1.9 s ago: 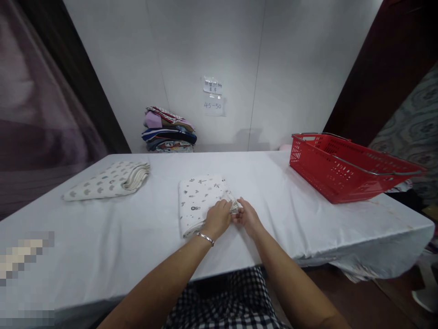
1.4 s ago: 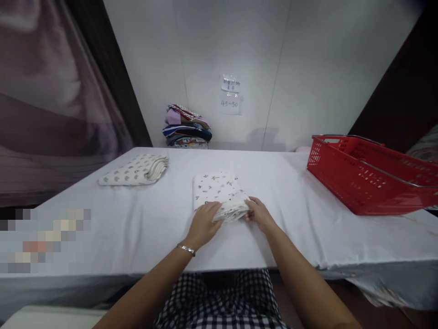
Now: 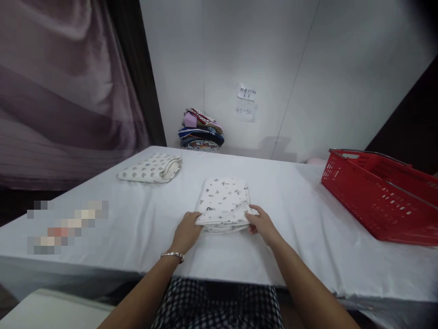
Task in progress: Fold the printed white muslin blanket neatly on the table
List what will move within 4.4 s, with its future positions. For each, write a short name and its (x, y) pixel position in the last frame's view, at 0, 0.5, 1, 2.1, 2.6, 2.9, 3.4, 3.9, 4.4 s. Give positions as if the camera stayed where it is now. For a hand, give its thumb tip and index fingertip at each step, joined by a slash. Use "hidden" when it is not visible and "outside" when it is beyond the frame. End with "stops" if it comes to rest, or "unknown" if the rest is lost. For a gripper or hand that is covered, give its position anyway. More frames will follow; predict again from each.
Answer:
white muslin blanket with small mixed prints: (224, 203) (224, 201) (223, 204) (228, 148) (223, 194) stops
left hand: (198, 221)/(201, 215) (201, 213)/(201, 204) (196, 221)/(196, 215) (201, 148)/(205, 142) (199, 213)/(203, 205) (217, 195)/(219, 191) (230, 205)/(230, 196) unknown
right hand: (246, 212)/(248, 206) (246, 204)/(247, 199) (245, 208)/(247, 200) (253, 148)/(252, 148) (245, 206)/(244, 208) (243, 209)/(242, 212) (243, 200)/(243, 191) (225, 186)/(230, 179) (225, 186)/(230, 180)

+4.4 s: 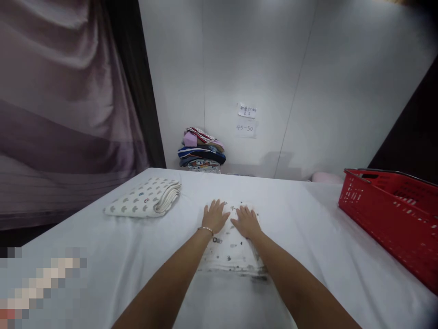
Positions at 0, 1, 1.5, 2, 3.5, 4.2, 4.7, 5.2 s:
left hand: (228, 216)/(225, 206) (213, 252)/(202, 241) (200, 225)/(190, 212) (204, 254)/(194, 234) (246, 262)/(246, 256) (266, 260)/(266, 257) (272, 264)/(270, 258) (267, 263)/(264, 263)
right hand: (233, 220)/(237, 210) (235, 224)/(239, 214) (243, 249)/(241, 238) (259, 228)/(260, 220) (276, 263)/(269, 255) stops

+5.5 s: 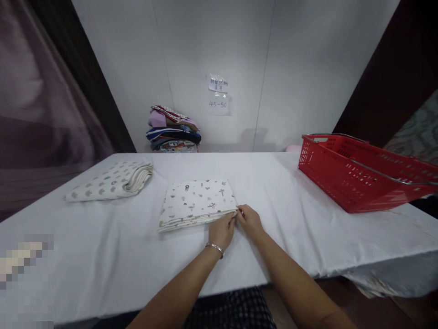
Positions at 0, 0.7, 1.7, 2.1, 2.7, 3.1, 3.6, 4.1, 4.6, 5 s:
left hand: (233, 220)/(235, 213) (238, 224)/(238, 213) (236, 221)/(237, 214) (218, 213)/(218, 210) (220, 212)/(219, 215) (217, 210)/(222, 210) (220, 216)/(222, 214) (219, 215)/(222, 213) (218, 213)/(221, 212) (223, 221)/(223, 216)

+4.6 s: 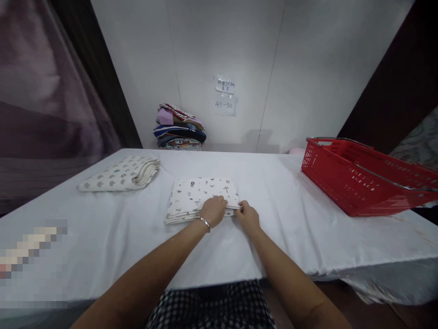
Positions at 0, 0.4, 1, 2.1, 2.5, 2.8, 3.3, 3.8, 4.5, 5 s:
left hand: (222, 209)/(224, 208) (227, 217)/(226, 212) (227, 213)/(228, 210) (187, 217)/(190, 217) (188, 214)/(190, 216) (187, 215)/(189, 219) (189, 218)/(191, 218) (187, 216)/(191, 216) (189, 221)/(192, 217) (189, 219)/(191, 217)

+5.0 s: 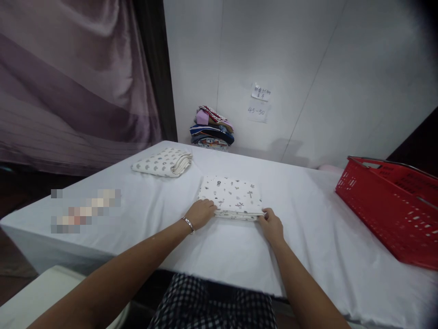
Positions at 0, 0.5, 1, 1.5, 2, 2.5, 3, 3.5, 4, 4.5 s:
left hand: (213, 213)/(215, 212) (211, 212)/(215, 211) (209, 212)/(215, 209) (223, 216)/(225, 208) (242, 215)/(244, 209) (220, 211)/(223, 208) (199, 203)/(195, 210) (197, 205)/(193, 211) (198, 206)/(193, 209) (198, 209)/(191, 215)
right hand: (262, 215)/(262, 212) (261, 216)/(262, 212) (262, 215)/(262, 211) (261, 216)/(261, 211) (261, 216)/(260, 211) (254, 223)/(250, 211) stops

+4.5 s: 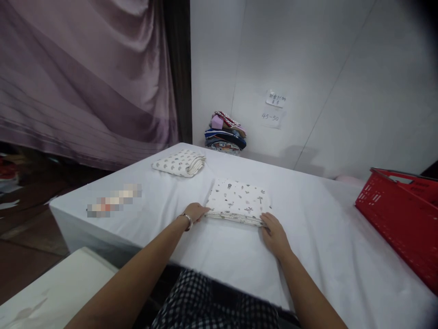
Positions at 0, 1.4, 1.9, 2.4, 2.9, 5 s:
left hand: (209, 209)/(202, 214) (215, 204)/(204, 209) (209, 209)/(204, 213) (210, 209)/(205, 210) (217, 200)/(209, 205) (213, 197)/(210, 196)

